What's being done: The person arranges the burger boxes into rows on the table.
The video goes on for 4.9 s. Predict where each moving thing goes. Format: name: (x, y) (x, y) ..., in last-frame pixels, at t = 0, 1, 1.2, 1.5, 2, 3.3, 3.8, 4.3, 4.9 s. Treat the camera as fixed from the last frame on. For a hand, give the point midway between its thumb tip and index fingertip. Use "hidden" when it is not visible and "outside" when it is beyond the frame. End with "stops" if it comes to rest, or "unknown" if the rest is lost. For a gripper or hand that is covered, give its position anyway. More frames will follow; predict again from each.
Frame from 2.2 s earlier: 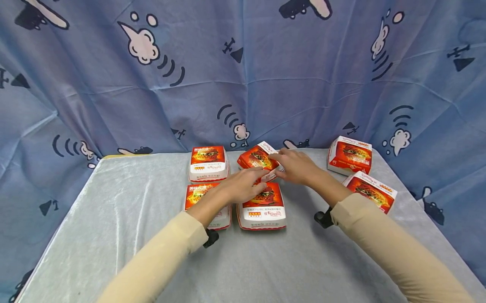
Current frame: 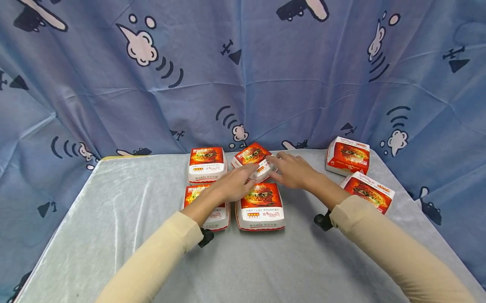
left hand: (266, 172) (266, 174) (265, 175) (262, 174) (263, 174) (263, 174) (262, 168) (285, 170) (302, 184)
right hand: (275, 167) (276, 168) (276, 168) (276, 166) (277, 167) (278, 166) (313, 159) (350, 165) (367, 178)

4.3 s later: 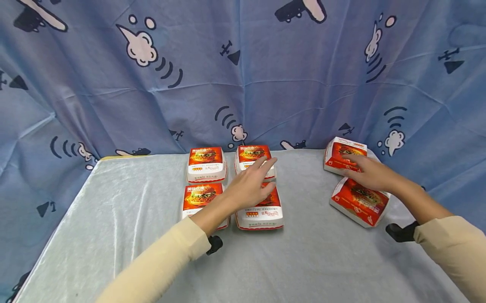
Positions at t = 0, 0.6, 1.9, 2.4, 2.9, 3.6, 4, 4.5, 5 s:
red and white burger box: (361, 199) (361, 199) (334, 195) (331, 195) (326, 196) (321, 197) stops
left hand: (283, 170) (300, 183) (312, 194) (320, 200) (323, 205) (322, 207) (320, 204) (332, 221) (325, 216)
right hand: (347, 164) (364, 178) (337, 175) (338, 176) (332, 177) (323, 175) (319, 178) stops

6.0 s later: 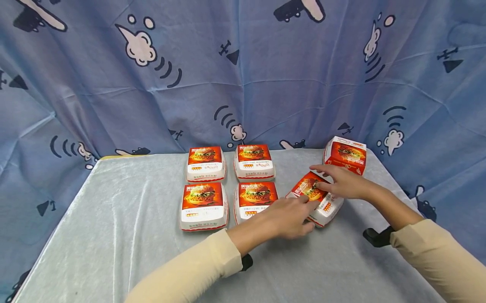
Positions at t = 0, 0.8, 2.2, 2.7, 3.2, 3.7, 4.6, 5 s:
left hand: (325, 215) (329, 218) (324, 213) (324, 216) (325, 217) (326, 214) (301, 167) (301, 160)
right hand: (320, 178) (319, 180) (320, 180) (322, 180) (323, 181) (325, 179) (355, 155) (355, 156)

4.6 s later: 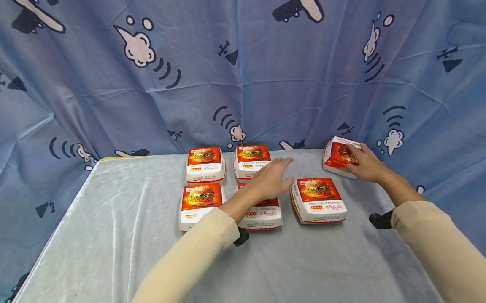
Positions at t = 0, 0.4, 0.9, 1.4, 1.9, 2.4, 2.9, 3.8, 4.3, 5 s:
red and white burger box: (344, 157) (343, 156) (334, 159) (316, 158) (308, 158) (302, 159) stops
left hand: (301, 168) (300, 160) (302, 158) (307, 161) (308, 165) (312, 170) (313, 171) (316, 176) (314, 173) (314, 173)
right hand: (355, 155) (355, 156) (345, 158) (330, 159) (321, 160) (315, 162) (316, 158) (316, 155) (317, 161) (317, 161)

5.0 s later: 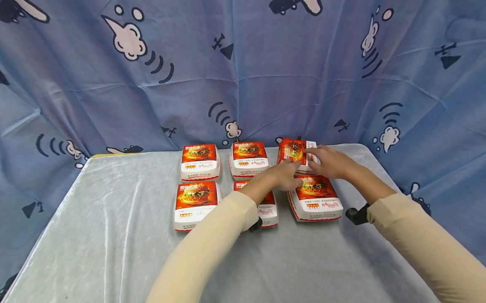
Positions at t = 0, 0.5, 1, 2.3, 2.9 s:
left hand: (310, 171) (307, 169) (312, 172) (305, 171) (301, 164)

